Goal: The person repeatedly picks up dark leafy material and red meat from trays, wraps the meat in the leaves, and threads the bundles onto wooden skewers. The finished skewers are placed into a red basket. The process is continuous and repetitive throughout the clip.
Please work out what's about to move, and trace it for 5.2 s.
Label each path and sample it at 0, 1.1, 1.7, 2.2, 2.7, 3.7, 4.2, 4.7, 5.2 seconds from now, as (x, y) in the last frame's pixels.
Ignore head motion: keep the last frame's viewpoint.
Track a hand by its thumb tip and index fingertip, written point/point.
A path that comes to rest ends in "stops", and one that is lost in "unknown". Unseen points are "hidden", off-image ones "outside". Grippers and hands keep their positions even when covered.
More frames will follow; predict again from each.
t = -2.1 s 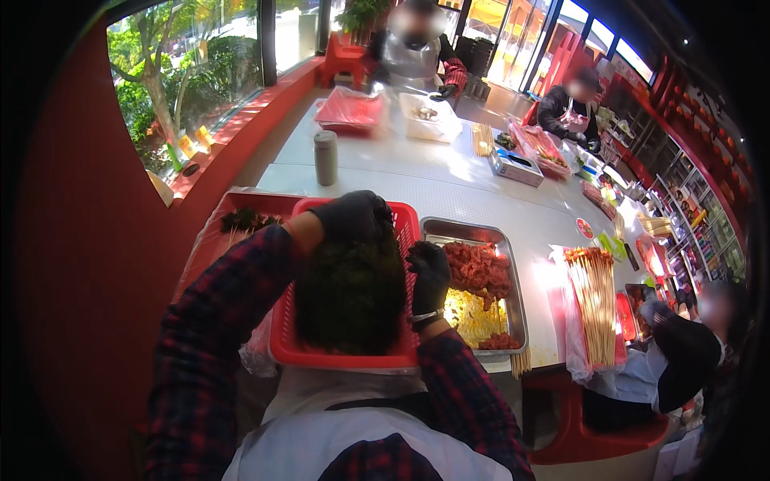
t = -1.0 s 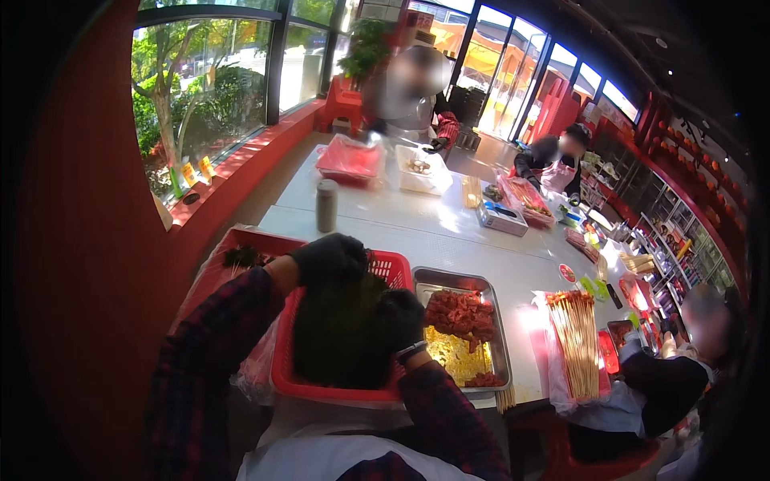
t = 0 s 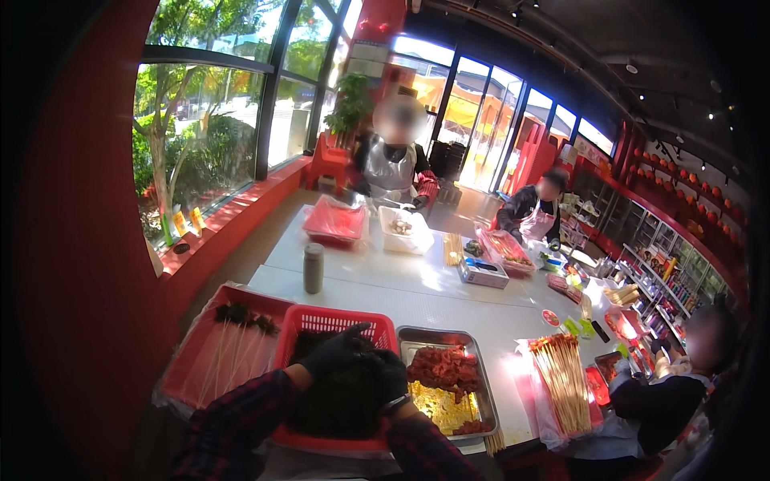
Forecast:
dark green leafy bunch: (361, 367) (359, 389) (367, 390) (366, 383) (362, 385) (351, 383) (348, 390) (350, 390) (363, 393)
left hand: (365, 353)/(372, 340) (361, 353)/(371, 346) (368, 365)/(374, 354) (369, 370)/(385, 351) (355, 363)/(362, 368) (350, 360)/(360, 361) (348, 366)/(353, 365) (349, 366)/(351, 361) (363, 371)/(367, 368)
right hand: (372, 356)/(369, 351) (366, 363)/(363, 354) (370, 368)/(366, 364) (376, 358)/(372, 353) (371, 362)/(373, 357) (365, 362)/(367, 357) (359, 367)/(361, 361) (386, 311)/(386, 286) (402, 249)/(409, 226)

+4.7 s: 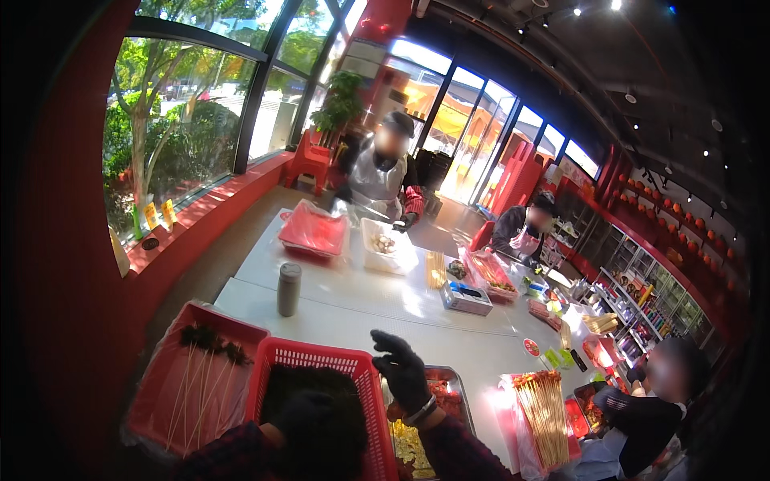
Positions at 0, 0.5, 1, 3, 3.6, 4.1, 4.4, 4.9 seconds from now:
dark green leafy bunch: (331, 433) (346, 438) (332, 433) (336, 430) (332, 423) (334, 419) (332, 423) (345, 417)
left hand: (330, 408)/(332, 401) (346, 416)/(350, 411) (343, 427)/(348, 418) (340, 398)/(349, 397) (328, 409)/(338, 404) (332, 403)/(340, 401) (334, 399)/(340, 400) (340, 397)/(344, 391)
right hand: (376, 359)/(378, 333) (390, 277)/(400, 251) (381, 261)/(388, 240) (346, 399)/(340, 386) (353, 400)/(346, 391) (351, 403)/(349, 393) (347, 404)/(348, 394) (358, 396)/(360, 389)

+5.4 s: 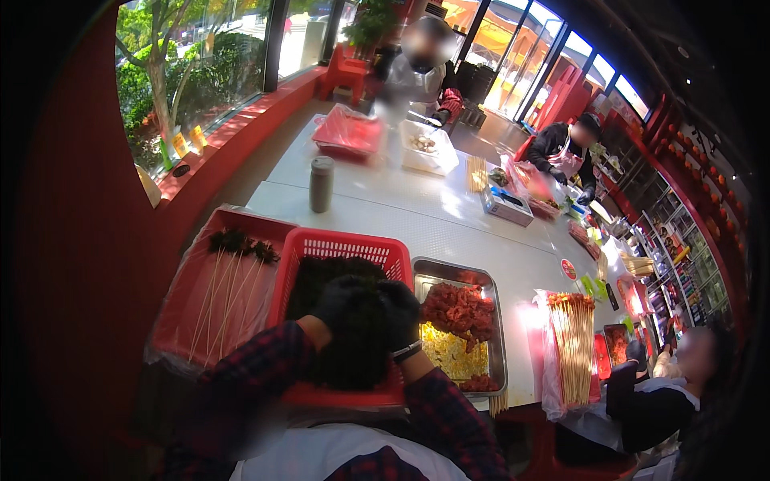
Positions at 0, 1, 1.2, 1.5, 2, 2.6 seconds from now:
left hand: (362, 288)/(366, 280) (367, 296)/(366, 291) (369, 305)/(367, 300) (383, 300)/(386, 291) (370, 294)/(371, 289) (376, 303)/(381, 294)

